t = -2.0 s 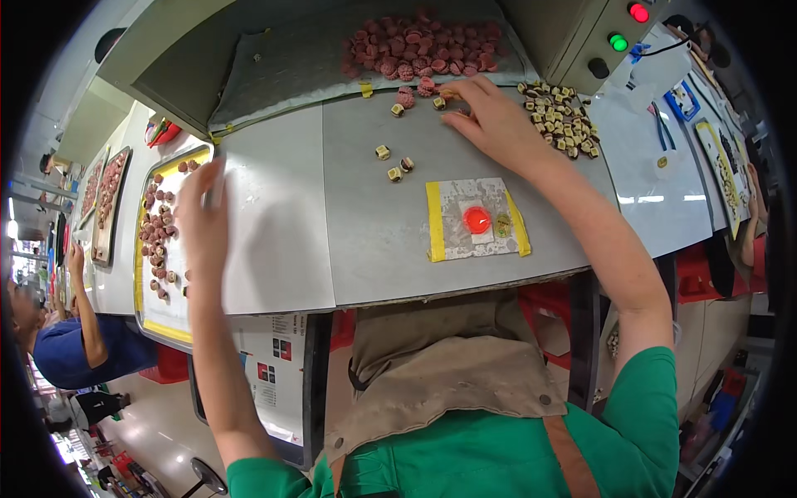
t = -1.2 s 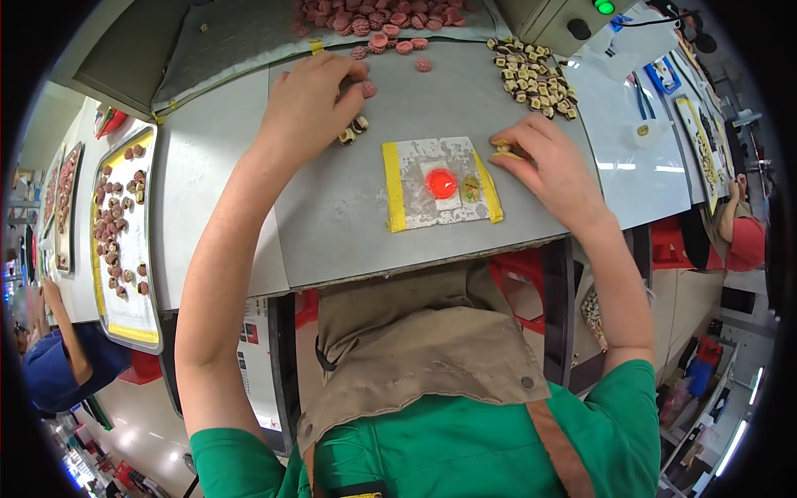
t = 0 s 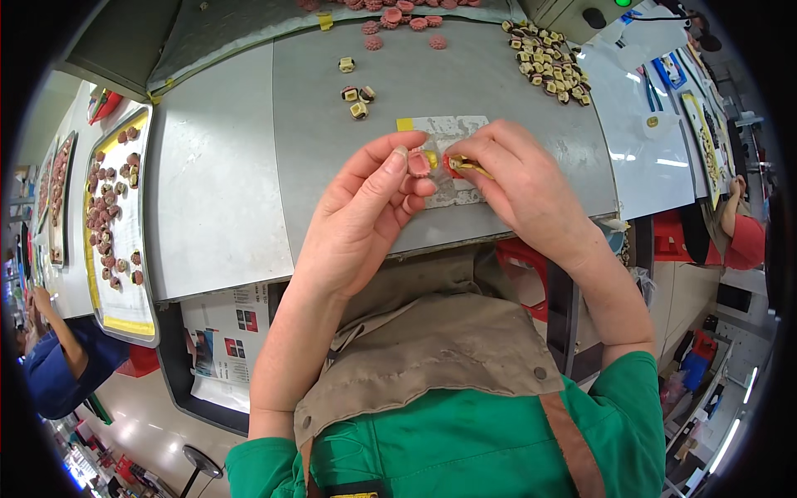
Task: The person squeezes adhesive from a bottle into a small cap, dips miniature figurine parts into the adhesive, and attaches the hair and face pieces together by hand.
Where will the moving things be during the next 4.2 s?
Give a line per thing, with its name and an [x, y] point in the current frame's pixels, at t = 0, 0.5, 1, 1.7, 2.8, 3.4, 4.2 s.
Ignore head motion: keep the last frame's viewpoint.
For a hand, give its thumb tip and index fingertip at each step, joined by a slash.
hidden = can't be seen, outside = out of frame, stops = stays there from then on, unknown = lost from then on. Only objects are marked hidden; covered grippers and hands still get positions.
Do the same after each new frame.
pink figurine hair piece: [418, 163] [421, 161] [436, 169] [448, 198] hidden hidden hidden
cream and brown figurine face piece: [456, 163] [460, 163] [448, 167] [456, 205] hidden hidden hidden
cream and brown figurine face piece: [367, 93] [367, 93] [367, 93] [367, 93] [367, 93] [367, 93] [499, 107]
left hand: [387, 156]/[416, 135] [401, 158]/[419, 141] [422, 167]/[435, 154] [466, 213]/[447, 156] [138, 224]/[135, 213] [268, 88]/[264, 62] [435, 77]/[434, 64]
right hand: [475, 174]/[461, 154] [481, 174]/[466, 152] [455, 180]/[452, 154] [441, 211]/[452, 180] [476, 149]/[476, 117] [393, 70]/[380, 54] [503, 130]/[494, 103]

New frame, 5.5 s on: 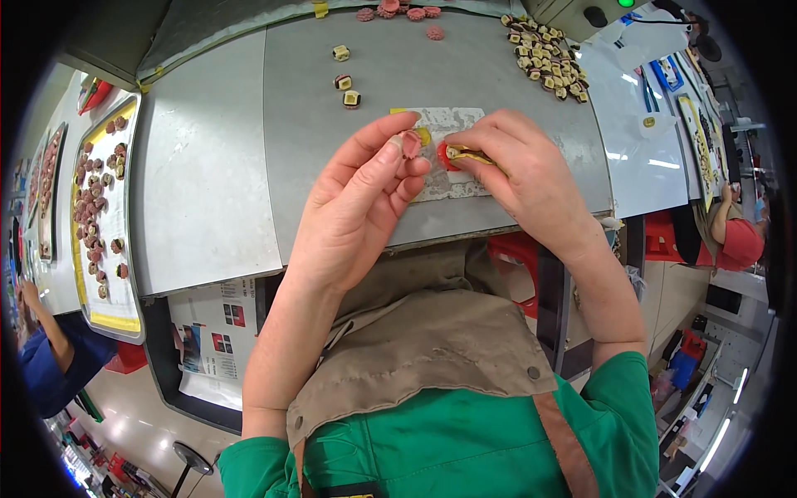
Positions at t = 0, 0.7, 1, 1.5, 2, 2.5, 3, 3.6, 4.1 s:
pink figurine hair piece: [410, 144] [410, 146] [419, 147] [435, 154] [449, 183] [446, 179] [442, 174] hidden hidden
cream and brown figurine face piece: [453, 153] [452, 154] [466, 142] [448, 159] [467, 186] [473, 177] hidden hidden hidden
cream and brown figurine face piece: [341, 52] [341, 52] [341, 52] [341, 52] [341, 52] [341, 52] [341, 52] [341, 52] [495, 89]
left hand: [382, 145]/[405, 113] [382, 144]/[406, 116] [391, 143]/[417, 125] [426, 165]/[425, 137] [468, 197]/[440, 132] [461, 172]/[442, 120] [443, 145]/[449, 120] [93, 213]/[91, 206] [427, 37]/[434, 19]
right hand: [469, 163]/[459, 143] [468, 159]/[456, 143] [476, 158]/[470, 134] [447, 181]/[455, 147] [442, 194]/[460, 165] [445, 192]/[470, 157] [443, 198]/[460, 156] [437, 57]/[425, 40] [496, 101]/[492, 81]

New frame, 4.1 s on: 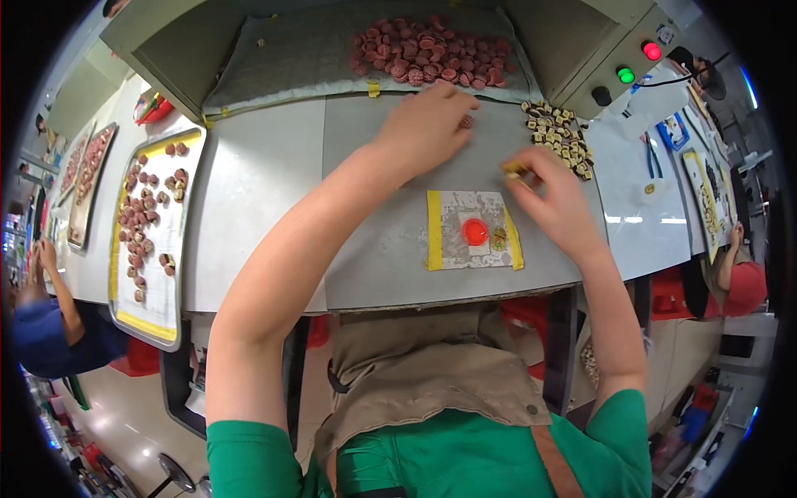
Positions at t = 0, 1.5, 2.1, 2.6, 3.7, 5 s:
pink figurine hair piece: [466, 122] [436, 227] [444, 229] [457, 230] [464, 261] hidden
cream and brown figurine face piece: [512, 173] [475, 231] [475, 231] [473, 231] [473, 265] hidden
left hand: [461, 126]/[467, 108] [418, 224]/[436, 207] [427, 227]/[444, 210] [445, 229]/[456, 217] [476, 272]/[466, 223] [388, 114]/[385, 94]
right hand: [511, 184]/[509, 168] [485, 238]/[476, 223] [487, 237]/[474, 223] [482, 244]/[476, 223] [456, 268]/[475, 246] [471, 110]/[468, 95]

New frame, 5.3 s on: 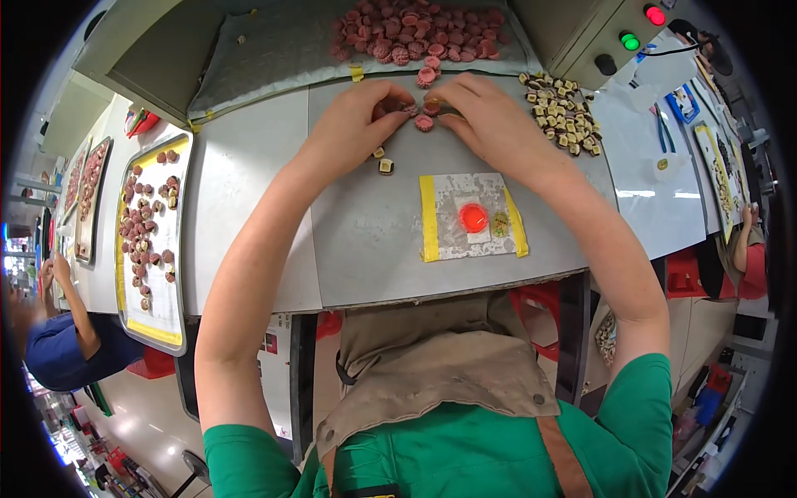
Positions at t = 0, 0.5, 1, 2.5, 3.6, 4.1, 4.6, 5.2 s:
pink figurine hair piece: hidden hidden hidden [414, 225] [423, 228] [437, 232] [464, 251] hidden
cream and brown figurine face piece: [386, 166] [446, 151] [511, 140] [540, 208] [470, 226] [449, 231] [469, 256] hidden
left hand: [400, 114]/[404, 96] [412, 105]/[417, 87] [394, 149]/[411, 133] [384, 225]/[410, 198] [399, 229]/[422, 203] [422, 239]/[436, 217] [471, 264]/[449, 209] [321, 242]/[309, 217]
right hand: [442, 117]/[435, 97] [410, 164]/[400, 146] [514, 158]/[513, 138] [543, 219]/[543, 204] [481, 236]/[470, 221] [444, 249]/[452, 224] [450, 266]/[464, 238] [480, 256]/[490, 234]

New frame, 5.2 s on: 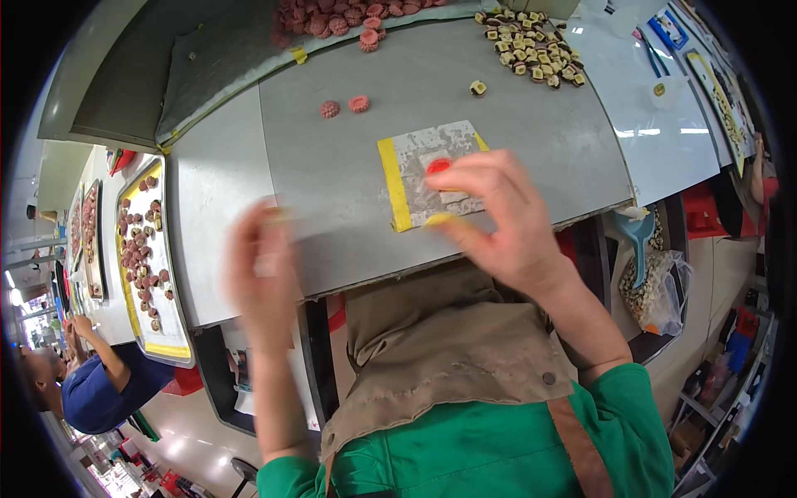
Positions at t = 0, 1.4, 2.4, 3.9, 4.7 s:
pink figurine hair piece: [359, 103] [298, 187] [356, 190] [403, 192] [409, 215]
cream and brown figurine face piece: [478, 87] [478, 87] [445, 181] [417, 190] [421, 211]
left hand: [274, 230]/[260, 207] [281, 198]/[285, 161] [315, 207]/[331, 172] [380, 213]/[376, 189] [386, 237]/[354, 190]
right hand: [444, 212]/[445, 183] [516, 140]/[504, 113] [442, 191]/[418, 177] [408, 209]/[399, 183] [418, 235]/[416, 199]

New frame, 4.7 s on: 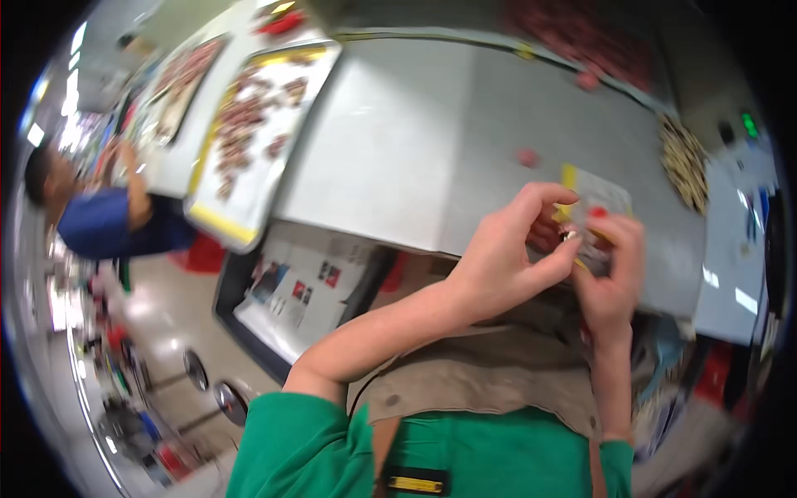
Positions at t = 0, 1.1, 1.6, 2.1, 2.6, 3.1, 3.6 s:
translucent adhesive squeeze bottle: [749, 247] [749, 247] [744, 224] [659, 254] [654, 252] [666, 246] [755, 239]
left hand: [558, 240]/[555, 189] [523, 125]/[539, 100] [581, 89]/[585, 75] [562, 67]/[567, 60] [571, 75]/[574, 67] stops

